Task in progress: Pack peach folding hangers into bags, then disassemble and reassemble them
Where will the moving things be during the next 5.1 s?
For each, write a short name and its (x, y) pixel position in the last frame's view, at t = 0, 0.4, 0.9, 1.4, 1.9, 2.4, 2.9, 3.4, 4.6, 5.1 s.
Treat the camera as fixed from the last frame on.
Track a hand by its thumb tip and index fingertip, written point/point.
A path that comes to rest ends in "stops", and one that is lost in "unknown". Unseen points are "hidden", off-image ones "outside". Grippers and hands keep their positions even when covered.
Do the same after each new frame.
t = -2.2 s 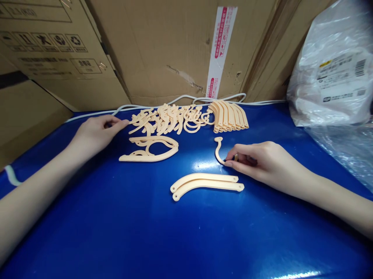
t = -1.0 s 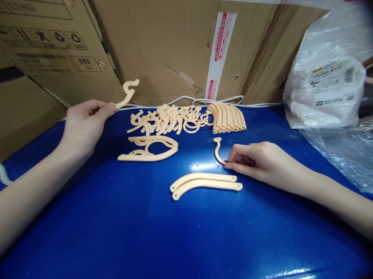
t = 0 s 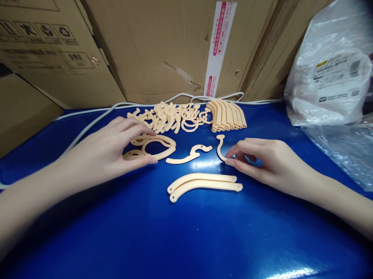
folded peach hanger: (149, 147) (142, 148) (132, 149) stops
small curved peach clip piece: hidden (138, 123) (138, 123) (135, 119) (180, 141) (192, 165) (189, 161) (191, 159) stops
left hand: (158, 158)/(156, 138) (134, 159)/(133, 138) (127, 130)/(120, 124) (128, 131)/(122, 132) (163, 154)/(155, 159) (170, 169)/(163, 172) (167, 166)/(163, 165) (172, 182)/(182, 164) (177, 201)/(185, 160) (177, 207)/(182, 175)
right hand: (230, 161)/(227, 162) (229, 161)/(226, 162) (228, 162)/(227, 164) (229, 162)/(227, 164) (229, 157)/(221, 153) (216, 175)/(205, 155) (216, 182)/(204, 162) (217, 181)/(204, 158) (225, 162)/(208, 149) (233, 147)/(213, 147)

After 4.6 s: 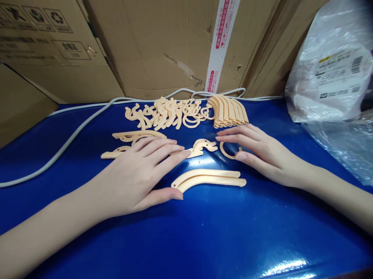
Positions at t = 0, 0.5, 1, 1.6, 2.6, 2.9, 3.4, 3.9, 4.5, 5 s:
peach hanger hook: (224, 151) (228, 153) (232, 151) (224, 140) (215, 144) (217, 135) (217, 139) (214, 145) (211, 147) (216, 139)
long peach hanger arm: (210, 180) (210, 180) (210, 180) (218, 188) (227, 205) (239, 158) (170, 157) (187, 169) (187, 187) (180, 166)
left hand: (184, 196)/(190, 155) (185, 202)/(188, 170) (201, 205)/(193, 194) (208, 191)/(206, 190) (216, 203)/(205, 197) (206, 176)/(195, 171) (181, 135)/(189, 147) (194, 164)/(181, 172) (201, 170)/(174, 191) (197, 165)/(189, 165)
right hand: (232, 156)/(214, 144) (239, 142)/(217, 142) (236, 142)/(229, 147) (216, 157)/(218, 158) (212, 161)/(213, 161) (214, 155)/(215, 156) (215, 153)/(215, 157) (214, 159)/(214, 161) (212, 158)/(212, 161) (215, 150)/(213, 140)

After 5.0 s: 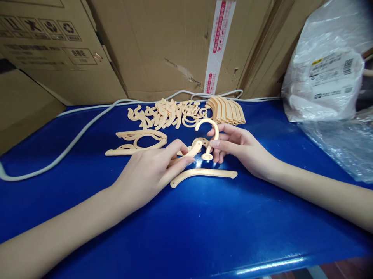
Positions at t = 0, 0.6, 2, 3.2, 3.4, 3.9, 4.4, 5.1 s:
peach hanger hook: (210, 135) (218, 129) (217, 135) (213, 137) (213, 137) stops
long peach hanger arm: (178, 160) (180, 159) (191, 162) (196, 164) stops
left hand: (193, 158)/(186, 159) (191, 160)/(190, 158) (194, 164)/(198, 160) (194, 168)/(200, 159) (194, 168)/(201, 157) (195, 169)/(202, 157) (195, 170)/(201, 156) (195, 170)/(199, 155)
right hand: (208, 144)/(208, 136) (213, 139)/(220, 133) (214, 144)/(212, 131) (210, 148)/(212, 136) (209, 147)/(214, 136) (210, 147)/(211, 128) (210, 145)/(214, 127) (210, 141)/(211, 129)

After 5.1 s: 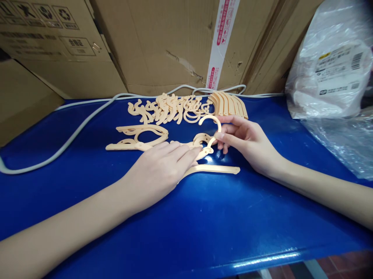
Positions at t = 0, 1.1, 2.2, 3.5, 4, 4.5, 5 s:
peach hanger hook: (213, 131) (212, 132) (184, 125) (194, 136) (184, 130) (187, 133) (192, 135)
long peach hanger arm: (198, 157) (201, 159) (162, 171) (163, 179) (164, 176) (163, 179) (164, 179)
long peach hanger arm: (207, 168) (207, 168) (203, 173) (212, 158) (202, 163) (206, 161) (207, 159)
left hand: (197, 165)/(201, 150) (200, 167)/(203, 151) (188, 148)/(192, 145) (198, 152)/(197, 156) (196, 152)/(188, 156) (200, 155)/(191, 157) (196, 155)/(199, 157)
right hand: (213, 135)/(214, 123) (213, 137)/(213, 125) (207, 163)/(203, 168) (206, 164)/(207, 158) (205, 170)/(200, 159) (207, 164)/(203, 157) (208, 162)/(206, 158)

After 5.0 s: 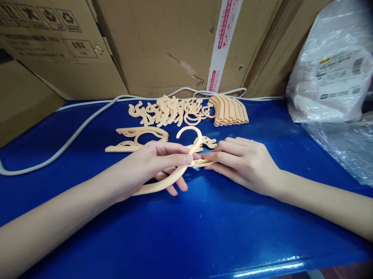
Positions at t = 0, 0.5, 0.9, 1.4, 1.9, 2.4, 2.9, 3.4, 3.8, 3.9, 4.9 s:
long peach hanger arm: (163, 184) (159, 190) (159, 191) (160, 189) (160, 188) (158, 186) (157, 185) (157, 186) (158, 187) (158, 188) (164, 181)
long peach hanger arm: (207, 164) (205, 170) (204, 172) (203, 172) (204, 170) (205, 167) (205, 164) (206, 165) (206, 167) (206, 169) (203, 170)
left hand: (196, 159)/(199, 161) (196, 165)/(195, 167) (197, 164)/(194, 167) (196, 161)/(191, 167) (194, 160)/(193, 165) (194, 157)/(196, 160) (195, 157)/(198, 154) (195, 158)/(201, 155) (196, 159)/(204, 156) (199, 162)/(205, 162) (196, 159)/(202, 161)
right hand: (209, 166)/(206, 162) (208, 173)/(206, 165) (208, 175)/(202, 165) (207, 179)/(201, 166) (207, 174)/(202, 165) (209, 172)/(205, 163) (208, 170)/(203, 160) (208, 171)/(204, 161) (208, 173)/(204, 164) (208, 174)/(205, 165) (206, 177)/(205, 167)

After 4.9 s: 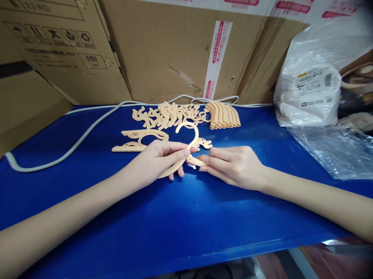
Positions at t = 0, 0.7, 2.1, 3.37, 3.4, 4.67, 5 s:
peach hanger hook: (190, 134) (191, 133) (199, 144) (204, 154) (204, 154) (208, 139) (212, 138)
long peach hanger arm: (168, 171) (170, 170) (141, 161) (142, 158) (142, 158) (201, 170) (206, 163)
long peach hanger arm: (200, 163) (200, 162) (211, 160) (214, 154) (214, 154) (214, 129) (212, 127)
left hand: (194, 153)/(199, 156) (194, 153)/(198, 158) (193, 168)/(192, 161) (194, 176)/(195, 169) (195, 176)/(195, 169) (195, 172)/(195, 170) (192, 165)/(196, 155)
right hand: (202, 168)/(202, 162) (203, 167)/(201, 162) (201, 170)/(208, 156) (199, 180)/(201, 129) (199, 180)/(200, 130) (216, 145)/(212, 144) (223, 142)/(214, 144)

